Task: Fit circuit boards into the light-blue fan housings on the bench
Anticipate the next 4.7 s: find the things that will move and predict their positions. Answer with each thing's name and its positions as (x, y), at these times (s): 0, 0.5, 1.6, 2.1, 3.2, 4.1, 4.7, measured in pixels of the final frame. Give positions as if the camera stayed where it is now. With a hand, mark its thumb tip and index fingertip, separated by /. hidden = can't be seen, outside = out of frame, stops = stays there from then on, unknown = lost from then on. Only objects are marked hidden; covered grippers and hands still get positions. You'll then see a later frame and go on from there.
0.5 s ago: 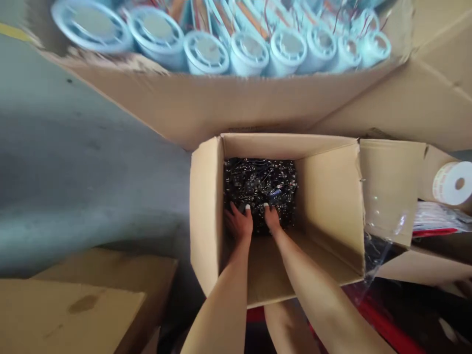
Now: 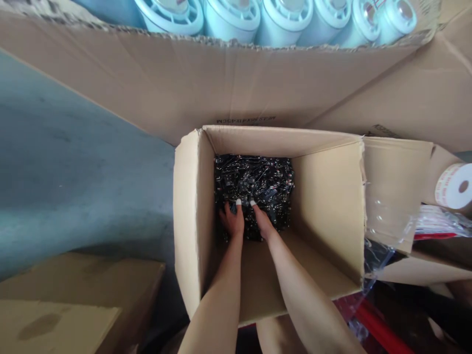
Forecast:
bunch of black circuit boards: (248, 218) (246, 221) (293, 226) (314, 225) hidden hidden hidden
left hand: (237, 204)/(229, 202) (234, 206)/(227, 203) (288, 216)/(275, 204) (312, 227)/(298, 210) unknown
right hand: (252, 205)/(248, 207) (249, 201)/(238, 207) (311, 218)/(285, 216) (343, 237)/(309, 226) unknown

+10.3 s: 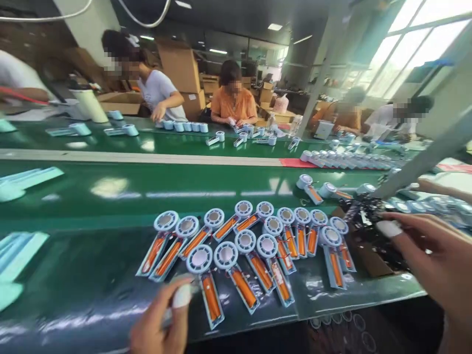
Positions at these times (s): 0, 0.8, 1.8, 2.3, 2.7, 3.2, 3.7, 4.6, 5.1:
small black circuit board: (375, 222) (165, 298) (169, 317) (168, 317) (175, 322) (184, 328) (182, 317) (189, 315) (186, 317)
light-blue fan housing with orange battery: (205, 280) (196, 283) (199, 290) (197, 283) (196, 277) (199, 290) (195, 290) (201, 301) (197, 301)
left hand: (195, 300)/(199, 289) (174, 299)/(184, 289) (190, 303)/(196, 304) (191, 302)/(194, 303) unknown
right hand: (373, 231)/(366, 225) (199, 296)/(191, 306) (206, 306)/(190, 298) (202, 305)/(193, 308) (204, 292)/(203, 292) (203, 308)/(194, 320) (192, 309)/(189, 321) (199, 309)/(187, 311) (200, 311)/(188, 318)

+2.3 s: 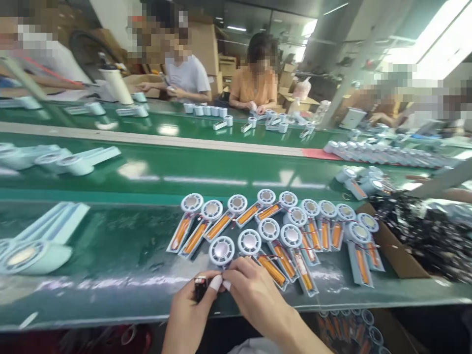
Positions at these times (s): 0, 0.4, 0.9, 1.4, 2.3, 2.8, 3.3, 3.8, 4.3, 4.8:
small black circuit board: (201, 288) (207, 293) (215, 300) (212, 290) (219, 289) (216, 291) (220, 290) (211, 285) (205, 285) (205, 287)
light-blue fan housing with orange battery: (225, 262) (225, 256) (228, 268) (224, 268) (230, 278) (226, 278) (229, 279) (226, 285) (217, 285) (216, 288)
right hand: (230, 282)/(222, 283) (232, 271)/(230, 271) (232, 285)/(224, 294) (223, 284)/(219, 295) (228, 285)/(217, 285) (230, 287)/(218, 292) (229, 290)/(221, 291) (236, 297)/(226, 297) (232, 288)/(221, 294) (218, 280)/(211, 279)

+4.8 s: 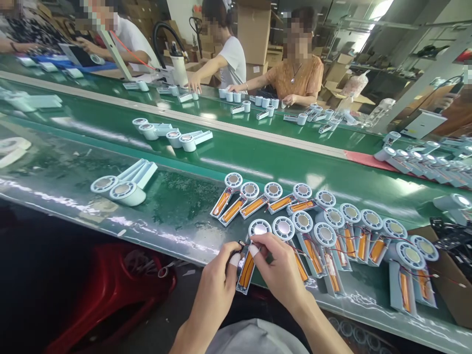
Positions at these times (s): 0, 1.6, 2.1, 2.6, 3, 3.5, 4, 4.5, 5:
right hand: (255, 246)/(248, 244) (252, 246)/(241, 247) (252, 248)/(245, 252) (253, 246)/(246, 250) (255, 248)/(249, 252) (258, 248)/(253, 254) (256, 245)/(248, 248) (258, 246)/(250, 252) (258, 247)/(250, 253)

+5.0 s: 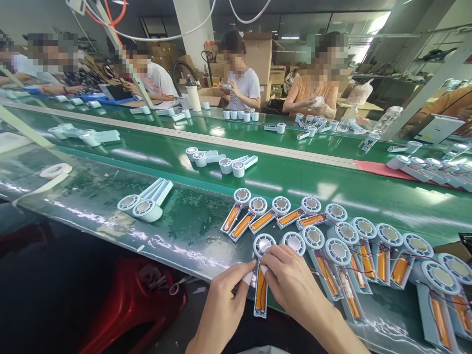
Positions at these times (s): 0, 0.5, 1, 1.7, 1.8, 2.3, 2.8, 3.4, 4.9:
small black circuit board: (254, 266) (251, 265) (246, 268) (243, 275) (245, 275) (244, 278) (251, 273) (255, 276) (271, 294)
light-blue fan housing with orange battery: (263, 269) (262, 269) (261, 269) (262, 271) (262, 272) (263, 271) (263, 271) (265, 271) (256, 259)
left hand: (250, 272)/(259, 264) (247, 272)/(256, 262) (243, 272)/(251, 264) (229, 290)/(258, 270) (230, 291)/(260, 271) (244, 281)/(251, 269) (243, 285)/(258, 273) (245, 281)/(260, 279) (254, 264)/(258, 261)
right hand: (268, 264)/(260, 269) (265, 261)/(260, 267) (263, 263)/(253, 265) (263, 265)/(262, 262) (265, 266)/(261, 263) (263, 271)/(261, 275) (263, 269)/(258, 276) (262, 275)/(254, 280) (270, 298)/(267, 300)

